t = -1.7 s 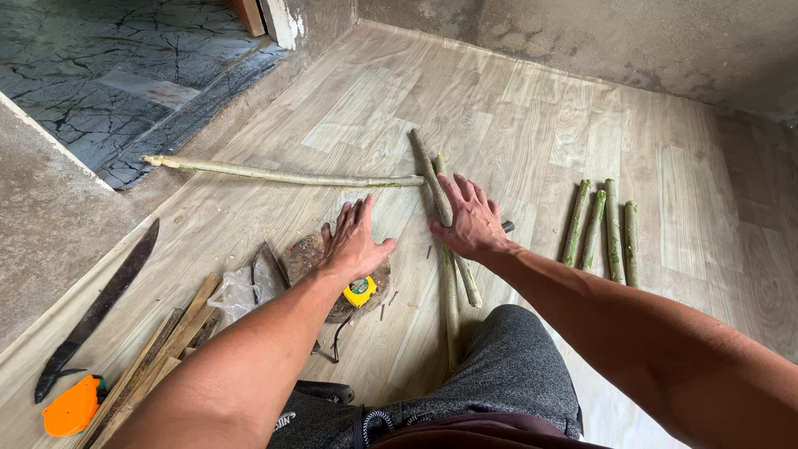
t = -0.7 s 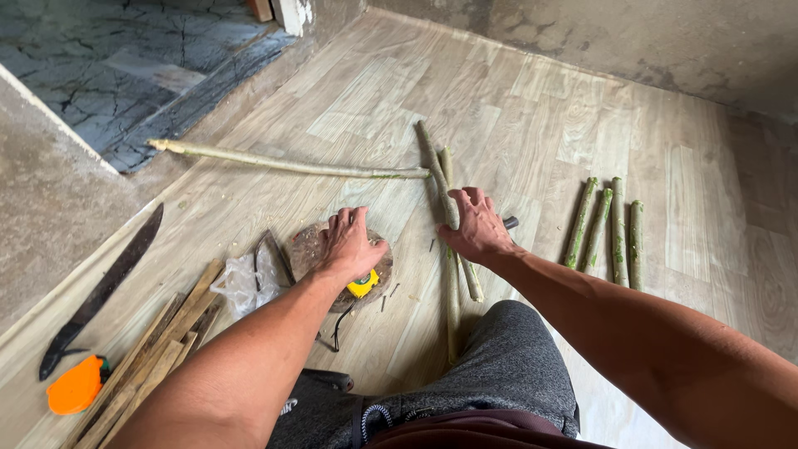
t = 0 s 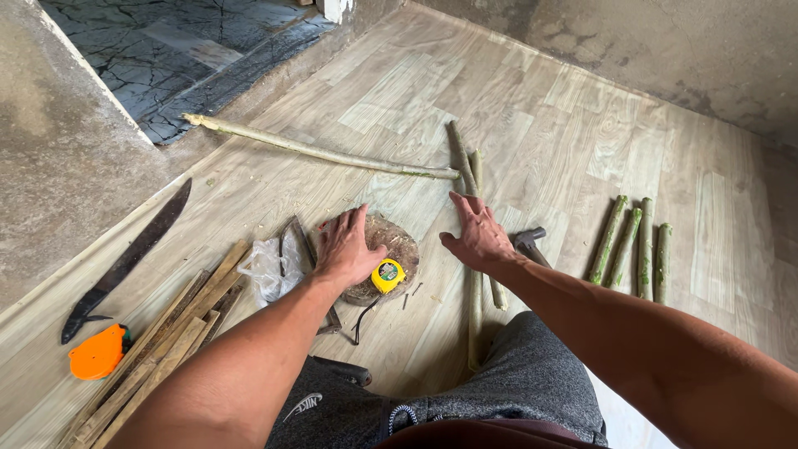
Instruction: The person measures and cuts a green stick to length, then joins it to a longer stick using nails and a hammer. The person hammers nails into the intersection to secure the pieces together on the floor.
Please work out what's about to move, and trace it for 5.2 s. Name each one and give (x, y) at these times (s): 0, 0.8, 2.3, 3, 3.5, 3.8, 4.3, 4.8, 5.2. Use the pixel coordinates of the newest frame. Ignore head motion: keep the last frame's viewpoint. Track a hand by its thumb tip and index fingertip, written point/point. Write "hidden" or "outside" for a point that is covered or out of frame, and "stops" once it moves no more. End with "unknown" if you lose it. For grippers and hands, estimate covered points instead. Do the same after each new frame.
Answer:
yellow tape measure: (388, 276) (388, 276) (388, 276) (388, 276) (401, 207) (432, 216) (434, 239) stops
short green stick: (607, 239) (607, 239) (607, 239) (607, 239) (607, 239) (607, 239) (607, 239) (607, 239) (606, 207)
left hand: (384, 250)/(360, 202) (378, 253)/(360, 207) (384, 255)/(366, 221) (390, 266)/(380, 224) (414, 250)/(401, 212) (442, 249)/(423, 224) (439, 261)/(413, 240) (494, 285)/(496, 251) (472, 295)/(478, 268)
right hand: (443, 240)/(456, 193) (431, 251)/(450, 209) (420, 245)/(434, 224) (427, 258)/(448, 230) (483, 265)/(490, 241) (477, 269)/(482, 268) (448, 268)/(451, 276) (565, 258)/(583, 246) (561, 252)/(577, 254)

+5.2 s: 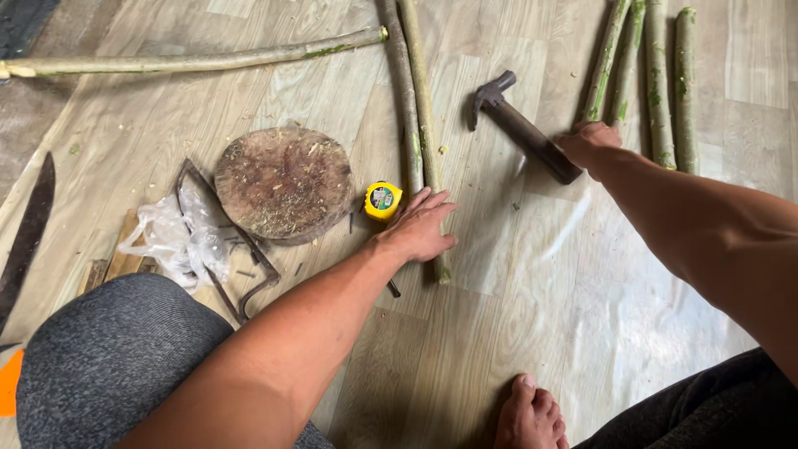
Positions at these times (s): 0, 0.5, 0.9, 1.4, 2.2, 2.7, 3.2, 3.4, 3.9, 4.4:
yellow tape measure: (382, 200) (382, 200) (382, 200) (374, 205) (307, 188) (333, 171) (332, 208) (340, 218) (387, 224) (371, 188)
short green stick: (605, 62) (565, 100) (276, 166) (254, 191) (224, 194) (229, 187) (239, 195) (245, 188) (208, 184) (226, 188)
left hand: (455, 242)/(455, 202) (411, 185)/(400, 181) (336, 156)/(331, 161) (309, 188)/(306, 195) (302, 161)/(307, 183) (316, 171)/(311, 172) (325, 173)/(321, 182) (323, 177)/(319, 177) (292, 159)/(286, 159) (307, 189)/(296, 185)
right hand: (553, 139)/(573, 132) (536, 118)/(533, 125) (354, 217)/(352, 213) (374, 233)/(374, 182) (316, 215)/(307, 165) (327, 174)/(344, 148) (331, 205)/(310, 189) (310, 187)/(320, 196) (360, 208)/(356, 214) (355, 160)/(349, 177)

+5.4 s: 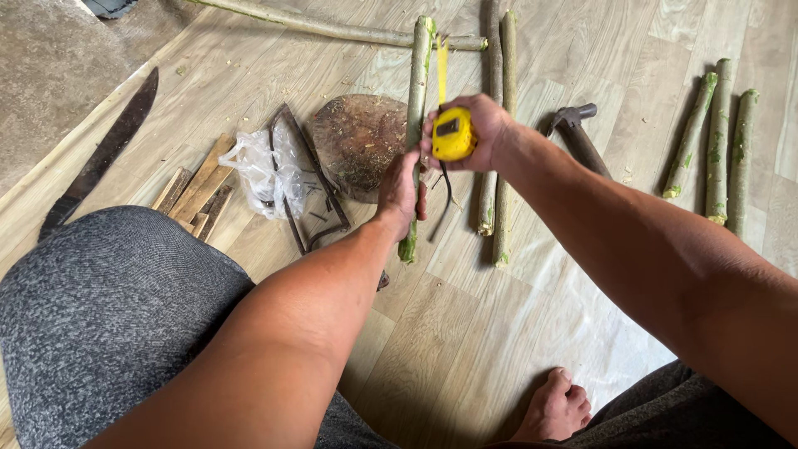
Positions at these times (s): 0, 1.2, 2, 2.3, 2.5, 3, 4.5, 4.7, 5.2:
yellow tape measure: (453, 133) (453, 123) (428, 186) (430, 208) (435, 204) (445, 196) (546, 186) (558, 208) (562, 201)
short green stick: (415, 137) (420, 138) (358, 121) (311, 99) (305, 96) (296, 98) (339, 127) (340, 126) (331, 149)
left hand: (413, 148)/(424, 169) (415, 139)/(432, 176) (368, 104)/(372, 131) (347, 102)/(342, 111) (338, 97)/(341, 107) (332, 96)/(338, 109) (357, 115)/(356, 128) (358, 116)/(357, 131) (355, 130)/(359, 147)
right hand: (447, 102)/(432, 115) (441, 91)/(427, 104) (405, 160)/(405, 178) (400, 191)/(404, 211) (403, 188)/(407, 205) (410, 175)/(414, 195) (549, 152)/(541, 171) (569, 159)/(565, 187) (454, 147)/(454, 150)

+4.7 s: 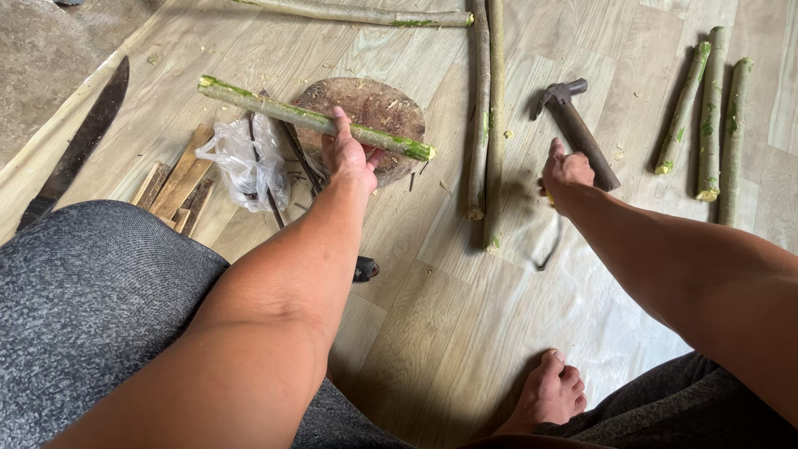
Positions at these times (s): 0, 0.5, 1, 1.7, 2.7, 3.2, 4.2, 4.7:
short green stick: (317, 120) (311, 144) (309, 162) (291, 174) (291, 114) (304, 155) (297, 162) (299, 162)
hacksaw with black handle: (288, 175) (288, 175) (288, 175) (288, 175) (367, 124) (446, 109) (441, 92) (441, 81)
left hand: (335, 108)/(336, 123) (334, 123)/(341, 139) (381, 161)/(367, 148) (385, 158)/(386, 160) (384, 77)/(383, 66) (392, 140)/(393, 131) (396, 147)/(394, 134) (405, 146)/(401, 137)
right hand: (558, 141)/(556, 170) (437, 137)/(438, 139) (395, 135)/(394, 148) (348, 293)/(354, 251) (396, 183)/(400, 189) (450, 189)/(442, 174) (453, 181)/(446, 217) (476, 161)/(459, 203)

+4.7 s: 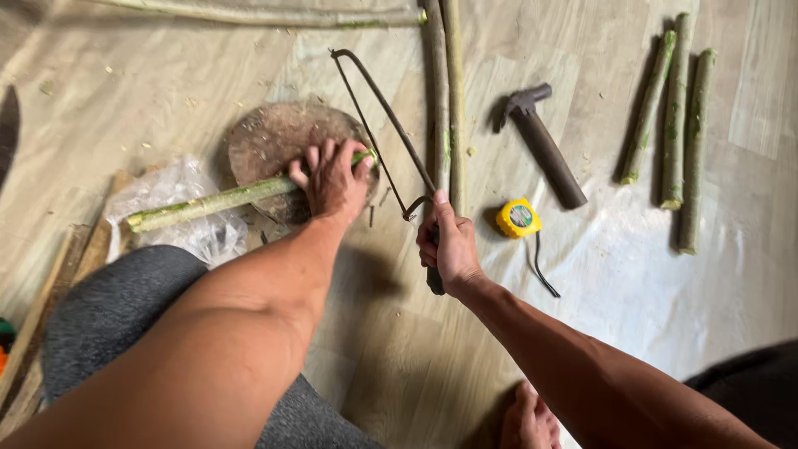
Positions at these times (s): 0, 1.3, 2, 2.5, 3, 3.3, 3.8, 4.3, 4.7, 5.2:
hacksaw with black handle: (390, 150) (387, 149) (377, 125) (374, 124) (374, 124) (375, 125) (372, 121) (371, 116) (380, 137) (382, 141)
right hand: (445, 188)/(430, 233) (436, 183)/(427, 234) (425, 156)/(422, 203) (424, 153)/(420, 200) (423, 150)/(422, 198) (426, 149)/(423, 200) (425, 148)/(424, 195) (418, 141)/(415, 190) (434, 166)/(427, 212) (434, 174)/(426, 225)

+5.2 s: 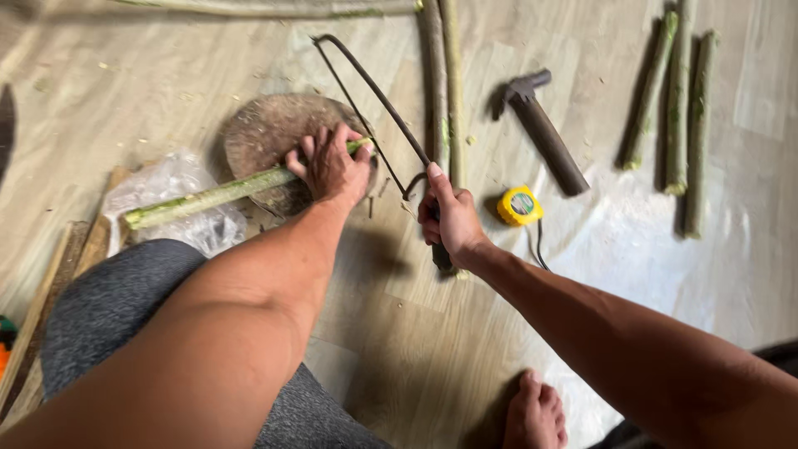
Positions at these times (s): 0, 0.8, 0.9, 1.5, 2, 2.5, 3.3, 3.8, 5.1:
short green stick: (248, 185) (245, 180) (245, 179) (251, 178) (254, 183) (254, 180) (253, 180) (259, 187) (304, 176)
hacksaw with black handle: (385, 131) (383, 124) (391, 142) (383, 119) (375, 106) (380, 108) (431, 95) (442, 150) (566, 158)
left hand: (368, 149)/(358, 142) (374, 148)/(359, 143) (374, 148)/(360, 143) (373, 146)/(364, 145) (371, 141)/(362, 139) (372, 144)/(364, 141) (375, 155)/(362, 138) (364, 185)/(379, 159) (388, 185)/(367, 161)
right hand: (436, 166)/(427, 217) (430, 158)/(426, 206) (440, 181)/(433, 229) (428, 152)/(421, 203) (418, 137)/(414, 184) (419, 129)/(418, 179) (457, 139)/(450, 190) (447, 222)/(470, 220) (533, 207)/(549, 211)

